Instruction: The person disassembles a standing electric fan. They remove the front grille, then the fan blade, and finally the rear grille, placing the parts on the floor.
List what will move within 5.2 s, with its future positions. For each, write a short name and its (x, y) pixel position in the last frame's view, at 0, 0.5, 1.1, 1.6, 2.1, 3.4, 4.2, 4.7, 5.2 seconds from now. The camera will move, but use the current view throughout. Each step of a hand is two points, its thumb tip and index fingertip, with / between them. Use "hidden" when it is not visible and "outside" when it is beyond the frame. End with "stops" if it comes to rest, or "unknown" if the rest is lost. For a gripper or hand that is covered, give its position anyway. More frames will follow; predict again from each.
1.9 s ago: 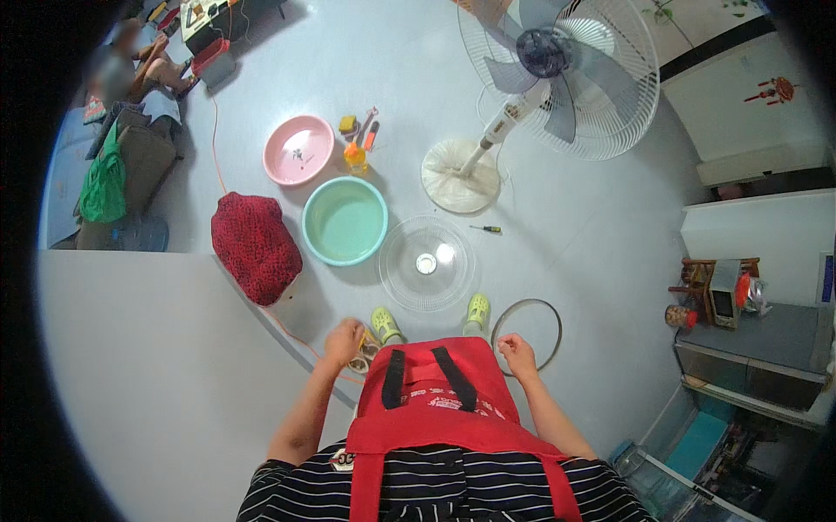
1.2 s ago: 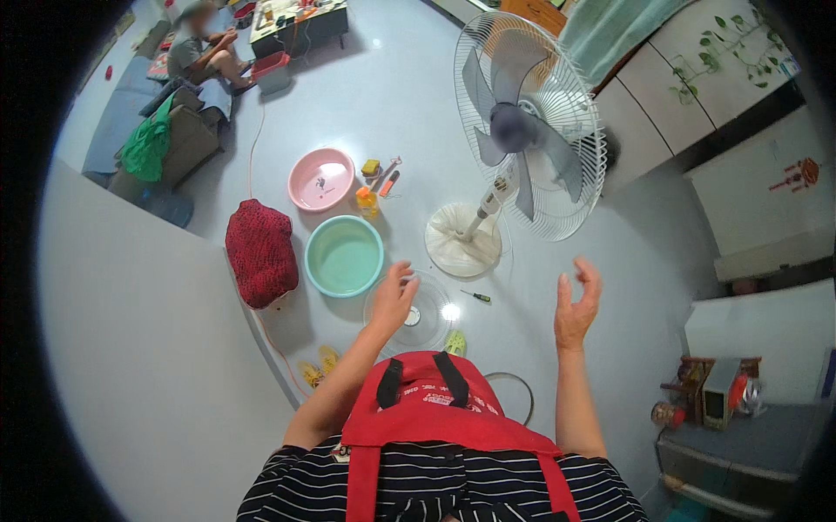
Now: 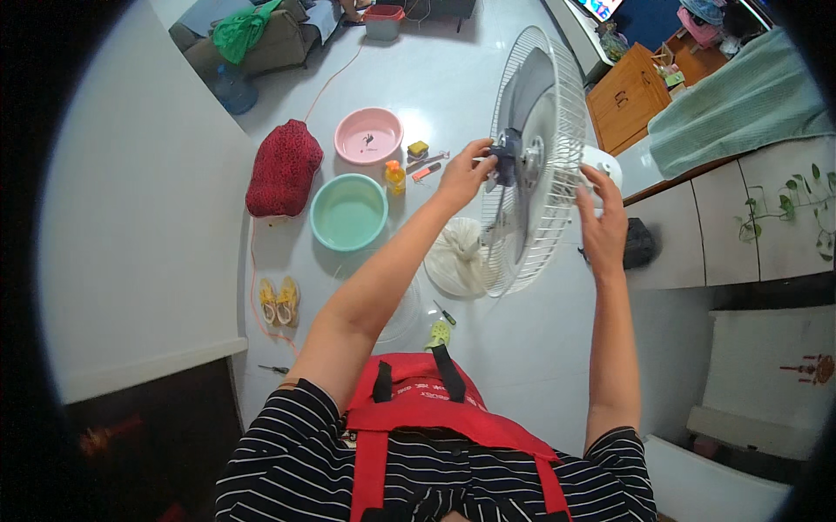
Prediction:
white standing fan: (546, 163) (541, 165) (551, 163) (540, 162) (546, 167) (556, 168) (557, 171) (557, 183) (554, 185)
left hand: (493, 159)/(490, 143) (490, 152)/(492, 145) (502, 165)/(504, 147) (501, 167)/(502, 144) (507, 168)/(505, 151) (518, 147)/(513, 150) (521, 156)/(511, 150) (514, 150)/(512, 155) (513, 144)/(503, 166)
right hand: (580, 193)/(587, 172) (610, 165)/(612, 157) (594, 157)/(589, 139) (585, 148)/(616, 107) (628, 171)/(611, 147) (561, 156)/(558, 130) (561, 149)/(553, 141) (548, 136)/(547, 131) (552, 149)/(544, 143)

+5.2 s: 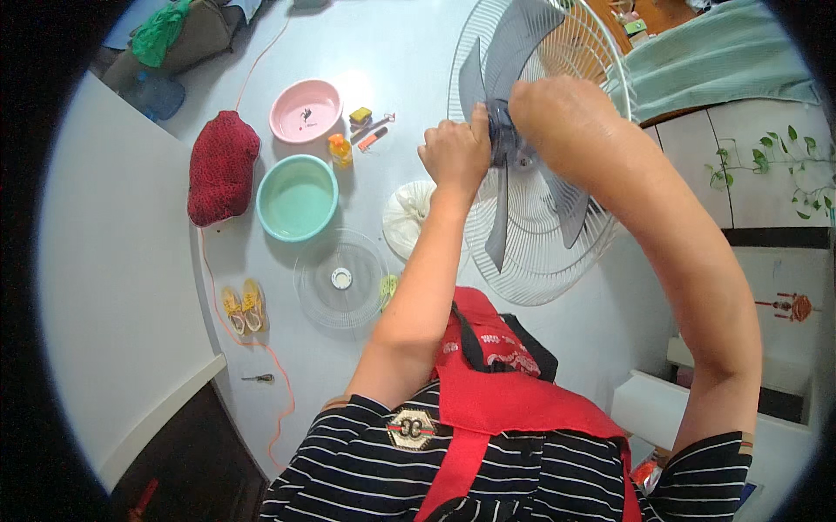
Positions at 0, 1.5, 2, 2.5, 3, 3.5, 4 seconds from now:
white standing fan: (538, 163) (559, 178) (541, 186) (567, 201) (563, 187) (566, 185) (569, 218)
translucent gray fan blade: (509, 133) (531, 137) (517, 136) (544, 145) (534, 146) (543, 148) (540, 175)
dark fan blade cap nut: (485, 133) (503, 134) (494, 128) (512, 136) (503, 137) (507, 141) hidden
left hand: (483, 114)/(470, 137) (499, 119)/(494, 128) (485, 110)/(476, 127) (508, 115)/(513, 124) (519, 154)/(502, 128) (518, 141)/(502, 137) (506, 127)/(500, 131)
right hand: (547, 131)/(537, 123) (568, 132)/(561, 124) (540, 142)/(535, 132) (582, 157)/(586, 156) (584, 156)/(577, 138) (594, 155)/(581, 132) (585, 135)/(567, 116)

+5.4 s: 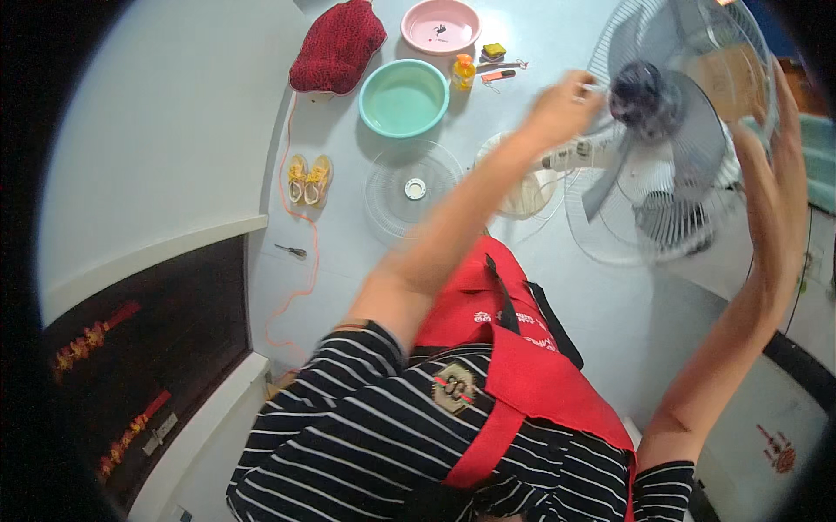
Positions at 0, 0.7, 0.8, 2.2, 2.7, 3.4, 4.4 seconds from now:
white standing fan: (666, 137) (695, 147) (694, 142) (651, 145) (646, 157) (690, 154) (681, 158)
dark fan blade cap nut: (627, 97) (627, 97) (627, 97) (627, 97) (627, 97) (654, 189) (645, 185)
left hand: (596, 98)/(585, 84) (541, 120)/(537, 112) (543, 97)/(539, 88) (581, 159)/(584, 175) (551, 141)/(561, 149) (683, 31)/(684, 55) (768, 159)/(744, 195)
right hand: (750, 139)/(773, 88) (742, 148)/(775, 86) (741, 153)/(775, 90) (770, 253)/(796, 199) (773, 270)/(791, 233) (624, 199)/(619, 202) (631, 202)/(603, 176)

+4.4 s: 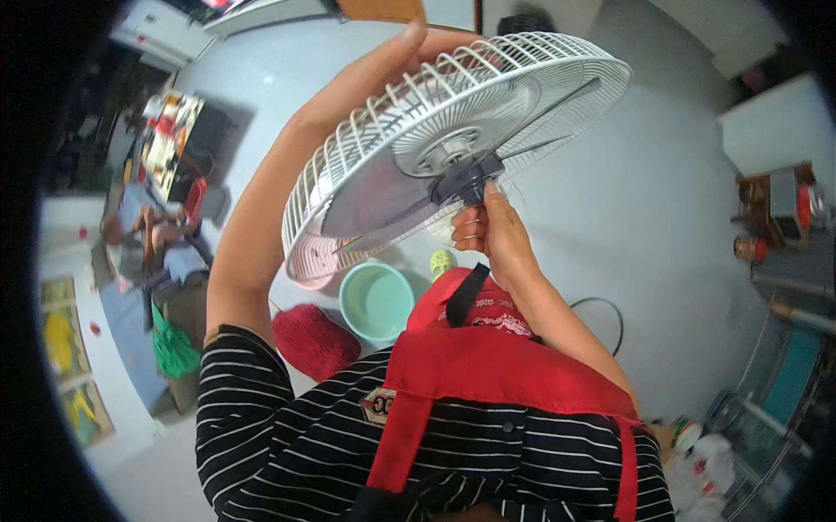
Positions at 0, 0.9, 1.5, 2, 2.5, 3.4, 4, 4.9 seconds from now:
white standing fan: (444, 137) (448, 141) (462, 142) (447, 137) (447, 144) (444, 135) (430, 135) (413, 129)
translucent gray fan blade: (465, 176) (465, 176) (474, 181) (489, 163) (489, 168) (493, 154) stops
dark fan blade cap nut: (474, 194) (476, 196) (481, 193) (492, 172) (496, 173) (505, 164) (508, 165) (509, 159)
left hand: (421, 32)/(477, 53) (411, 269)/(400, 255) (458, 217)/(452, 192) (461, 200)/(463, 173) (462, 199)/(468, 176) (470, 193)/(474, 171) (468, 187)/(473, 162) (463, 194)/(463, 164)
right hand: (494, 184)/(468, 208) (484, 198)/(497, 197) (516, 184)/(519, 189) (520, 168)/(515, 180) (509, 182)/(519, 181) (513, 160)/(526, 169) (522, 149)/(517, 163) (506, 153)/(510, 156)

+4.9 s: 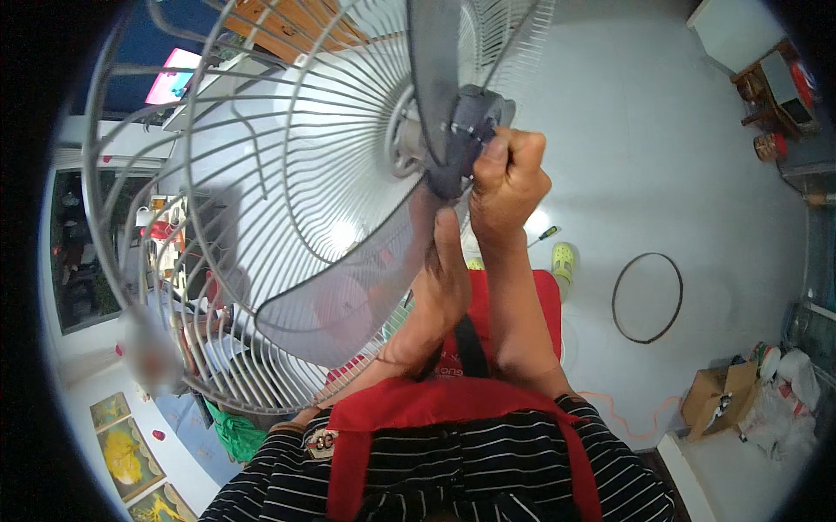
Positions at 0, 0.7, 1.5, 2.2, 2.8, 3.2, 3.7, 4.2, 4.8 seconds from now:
white standing fan: (353, 157) (389, 148) (385, 166) (375, 179) (415, 138) (420, 132) (434, 119) (430, 117) (425, 129)
translucent gray fan blade: (462, 138) (479, 135) (475, 135) (467, 140) (484, 150) (481, 149) (491, 147) stops
dark fan blade cap nut: (489, 144) (506, 145) (501, 145) (494, 148) (504, 161) (504, 161) (512, 155) stops
left hand: (450, 215)/(439, 173) (460, 211)/(456, 174) (453, 210)/(450, 175) (452, 208)/(448, 173) (458, 216)/(453, 188) (462, 212)/(454, 191) (467, 211)/(453, 189) (466, 208)/(450, 182) (467, 220)/(457, 198)
right hand: (486, 136)/(494, 139) (479, 157)/(515, 132) (503, 135)/(517, 138) (515, 122)/(510, 144) (520, 151)/(523, 151) (510, 170)/(517, 163) (515, 154)/(518, 155) (523, 147)/(511, 173) (513, 162)/(522, 147)

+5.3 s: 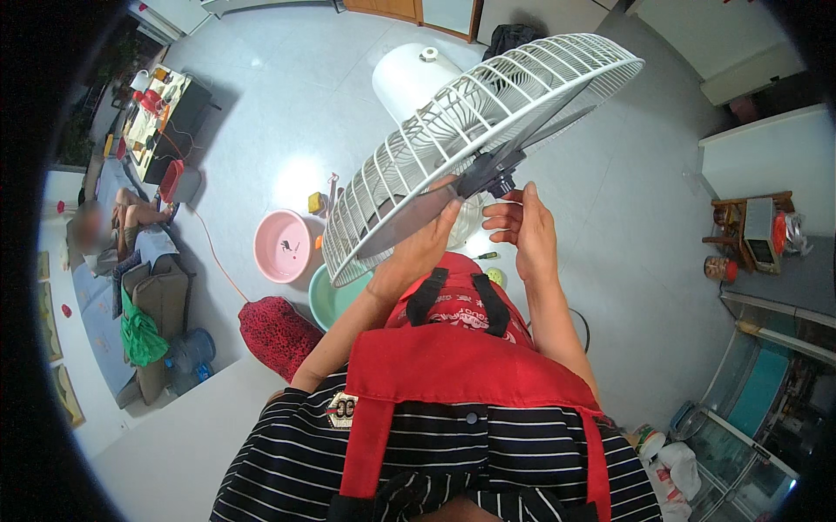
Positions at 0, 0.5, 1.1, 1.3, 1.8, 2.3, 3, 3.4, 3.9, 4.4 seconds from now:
right hand: (510, 193)/(508, 193) (508, 190)/(507, 190) (506, 191)/(498, 197) (520, 184)/(507, 189) (513, 183)/(503, 192) (511, 185)/(505, 188) (511, 191)/(516, 187) (519, 184)/(507, 190) (525, 178)/(506, 189) (510, 189)/(509, 182)

